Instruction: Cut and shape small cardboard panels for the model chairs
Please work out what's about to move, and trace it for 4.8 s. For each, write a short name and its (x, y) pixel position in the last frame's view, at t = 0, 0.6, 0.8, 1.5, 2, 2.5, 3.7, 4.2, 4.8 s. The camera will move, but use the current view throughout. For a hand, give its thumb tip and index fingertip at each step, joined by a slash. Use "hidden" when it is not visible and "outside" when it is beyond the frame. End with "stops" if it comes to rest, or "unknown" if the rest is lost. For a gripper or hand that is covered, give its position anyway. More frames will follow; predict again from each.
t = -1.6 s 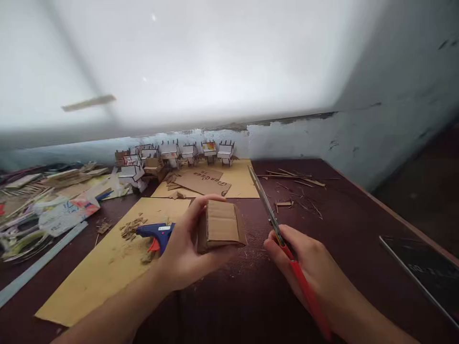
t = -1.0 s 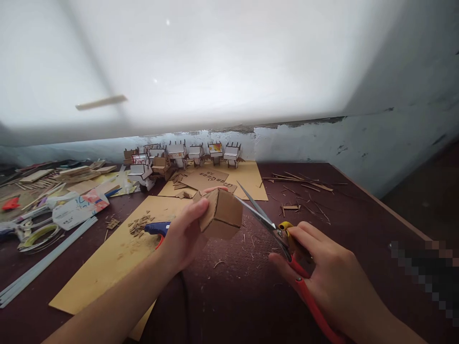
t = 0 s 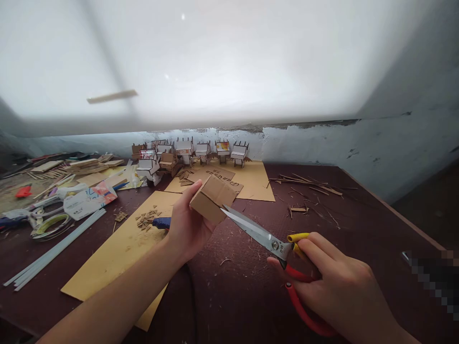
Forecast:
scissors with red and yellow handles: (282, 249) (283, 245) (283, 245) (287, 239) (292, 240) (279, 249) (283, 244) (286, 237) (283, 242)
left hand: (202, 183)/(215, 183) (203, 178)/(212, 179) (206, 179)/(213, 181) (207, 180)/(215, 182) (205, 181)/(217, 182) (204, 183)/(216, 184) (210, 183)/(224, 188) stops
right hand: (284, 251)/(299, 259) (287, 247)/(302, 253) (295, 248)/(303, 255) (297, 246)/(302, 254) (276, 248)/(300, 257) (278, 256)/(293, 258) (297, 247)/(302, 252) (279, 247)/(292, 241) (280, 250)/(297, 253)

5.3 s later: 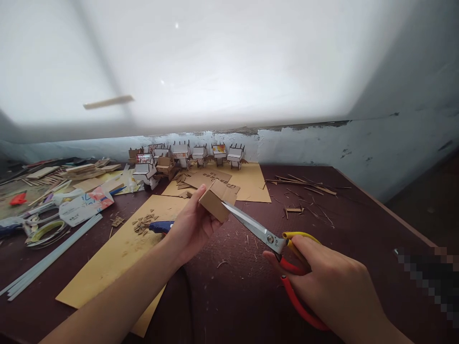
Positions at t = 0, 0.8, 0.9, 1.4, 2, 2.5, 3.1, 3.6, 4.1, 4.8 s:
small brown cardboard chair body: (217, 202) (218, 202) (217, 202) (218, 204) (225, 220) (236, 225) (252, 238) (254, 240) (252, 240) (251, 259)
scissors with red and yellow handles: (277, 245) (277, 245) (277, 245) (278, 246) (292, 236) (280, 230) (286, 230) stops
left hand: (207, 187)/(220, 190) (206, 186)/(218, 190) (207, 187)/(218, 191) (210, 190)/(220, 195) (218, 196)/(231, 206) (232, 208)/(232, 205) (261, 243)/(257, 225) (261, 238)/(258, 227) (257, 234)/(257, 235) (262, 246)/(263, 255)
right hand: (275, 249)/(291, 253) (283, 247)/(296, 253) (284, 246)/(296, 254) (299, 254)/(296, 254) (279, 235)/(307, 253) (290, 243)/(294, 233) (278, 258)/(264, 231) (279, 260)/(270, 240) (276, 257)/(267, 237) (275, 255)/(268, 246)

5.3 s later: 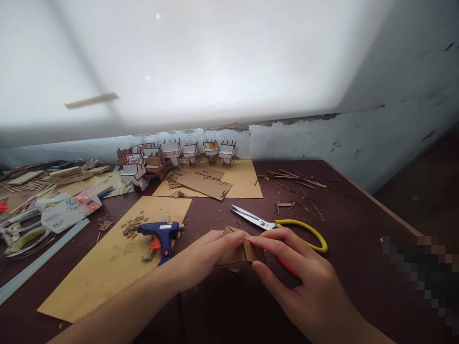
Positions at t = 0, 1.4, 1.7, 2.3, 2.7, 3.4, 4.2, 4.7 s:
small brown cardboard chair body: (236, 249) (236, 248) (237, 250) (230, 230) (224, 218) (216, 211) (214, 214) (213, 215)
scissors with red and yellow handles: (272, 226) (272, 226) (272, 226) (271, 228) (279, 222) (270, 238) (263, 248) (265, 250)
left hand: (244, 229)/(250, 257) (258, 258)/(255, 243) (250, 234)/(250, 237) (241, 228)/(235, 213) (234, 231)/(224, 198) (226, 219)/(213, 192) (224, 220)/(212, 195) (225, 222)/(212, 196)
right hand: (260, 257)/(249, 240) (261, 253)/(253, 242) (263, 261)/(250, 240) (279, 236)/(277, 227) (286, 233)/(292, 226) (259, 249)/(280, 261) (252, 256)/(278, 272) (253, 256)/(279, 277)

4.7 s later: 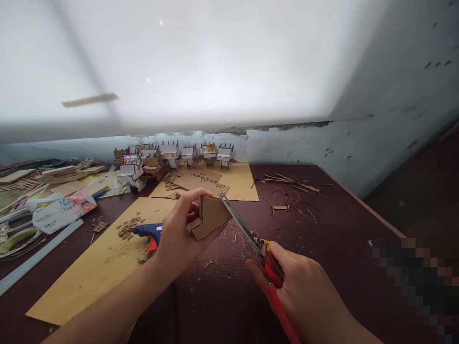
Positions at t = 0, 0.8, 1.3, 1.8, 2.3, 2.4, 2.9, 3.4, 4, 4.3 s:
small brown cardboard chair body: (211, 216) (211, 214) (213, 215) (216, 217) (217, 221) (216, 220) (216, 220) (216, 219) (219, 223) (219, 224)
scissors with red and yellow handles: (260, 250) (279, 230) (274, 233) (274, 236) (267, 242) (265, 243) (264, 246) (264, 247) (282, 235) (267, 243)
left hand: (222, 223)/(210, 198) (226, 224)/(211, 197) (225, 223)/(214, 195) (217, 210)/(220, 192) (213, 202)/(222, 195) (212, 201)/(221, 197) (213, 200)/(219, 199) (212, 202)/(218, 199) (217, 202)/(222, 197) (217, 204)/(221, 198)
right hand: (249, 256)/(274, 277) (264, 230)/(287, 255) (258, 240)/(274, 246) (260, 236)/(281, 254) (255, 247)/(273, 260) (254, 249)/(270, 256) (253, 253)/(273, 264) (253, 251)/(283, 270) (263, 241)/(291, 256) (253, 253)/(281, 265)

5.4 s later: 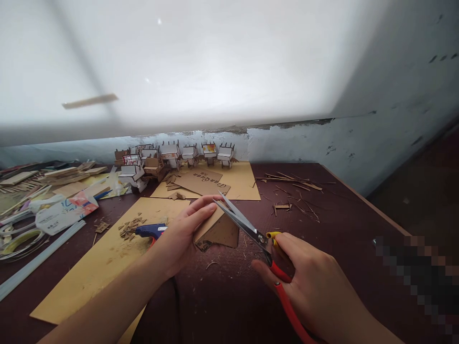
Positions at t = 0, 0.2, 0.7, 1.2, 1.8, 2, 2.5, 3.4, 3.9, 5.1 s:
small brown cardboard chair body: (219, 228) (219, 228) (218, 227) (217, 218) (221, 225) (222, 226) (223, 224) (227, 219) (230, 212) (239, 173)
scissors with red and yellow handles: (266, 245) (267, 244) (268, 241) (284, 228) (276, 225) (272, 226) (276, 222) (276, 218) (284, 209) (289, 206)
left hand: (221, 206)/(223, 199) (221, 206)/(223, 199) (219, 203)/(221, 198) (219, 205)/(217, 197) (217, 204)/(224, 210) (216, 203)/(224, 210) (226, 219)/(226, 203) (235, 236)/(224, 201) (245, 194)/(230, 212) (223, 170)/(221, 167)
right hand: (253, 256)/(277, 262) (254, 255)/(277, 259) (263, 249)/(280, 249) (274, 230)/(297, 246) (279, 235)/(285, 235) (277, 238)/(281, 234) (266, 227)/(279, 239) (270, 224)/(275, 235) (281, 215)/(284, 225) (285, 216)/(292, 221)

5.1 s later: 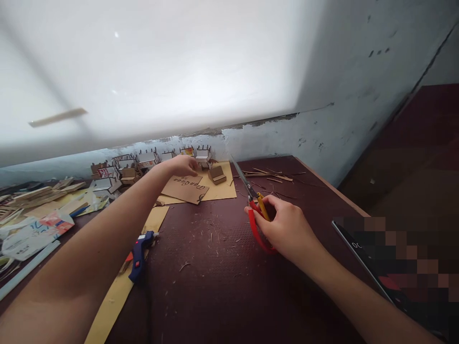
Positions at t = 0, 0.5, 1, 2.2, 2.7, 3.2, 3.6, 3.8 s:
scissors with red and yellow handles: (254, 199) (254, 204) (266, 200) (271, 196) stops
cardboard sheet with black lettering: (184, 188) (184, 188) (185, 189) (213, 192) (219, 282) (245, 199) (215, 234) (237, 205)
left hand: (199, 172)/(198, 169) (169, 187)/(166, 184) (168, 185)/(165, 182) (172, 205)/(175, 193) (164, 299)/(171, 285) (111, 256)/(110, 267) (48, 263)/(49, 273) (58, 272)/(59, 272)
right hand: (248, 209)/(256, 213) (248, 213)/(256, 216) (269, 211)/(273, 207) (255, 203)/(245, 195) (252, 285)/(240, 277) (257, 204)/(254, 200) (230, 236)/(230, 229) (250, 209)/(251, 206)

